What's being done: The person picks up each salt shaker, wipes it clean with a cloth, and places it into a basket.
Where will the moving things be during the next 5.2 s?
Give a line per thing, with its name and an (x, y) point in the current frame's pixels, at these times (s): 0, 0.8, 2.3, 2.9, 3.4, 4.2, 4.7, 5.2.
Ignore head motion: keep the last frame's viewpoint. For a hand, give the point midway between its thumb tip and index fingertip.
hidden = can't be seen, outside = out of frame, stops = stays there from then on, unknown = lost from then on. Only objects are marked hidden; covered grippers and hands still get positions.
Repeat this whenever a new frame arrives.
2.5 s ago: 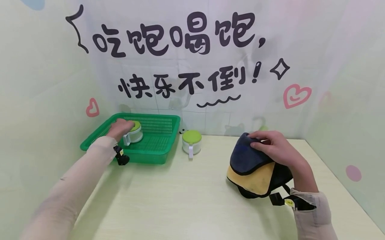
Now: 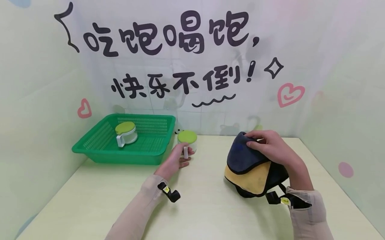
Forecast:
white salt shaker with green lid: (187, 142) (188, 142) (215, 140) (214, 139) (212, 139) stops
navy and yellow cloth: (252, 167) (251, 167) (233, 176) (234, 181) (232, 176) (231, 173) (233, 181) (231, 175)
left hand: (185, 148) (183, 144) (204, 148) (202, 146) (201, 145) (199, 144) stops
right hand: (239, 140) (237, 141) (215, 152) (215, 159) (215, 153) (216, 149) (214, 159) (215, 152)

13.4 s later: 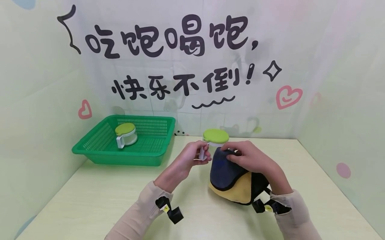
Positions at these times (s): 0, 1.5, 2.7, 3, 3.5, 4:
white salt shaker with green lid: (215, 142) (215, 141) (194, 144) (169, 134) (149, 132) (149, 135)
navy and yellow cloth: (235, 177) (231, 175) (249, 165) (252, 164) (255, 164) (256, 164)
left hand: (201, 147) (200, 145) (171, 143) (148, 133) (135, 128) (139, 130)
right hand: (218, 154) (215, 153) (237, 141) (241, 139) (244, 139) (246, 139)

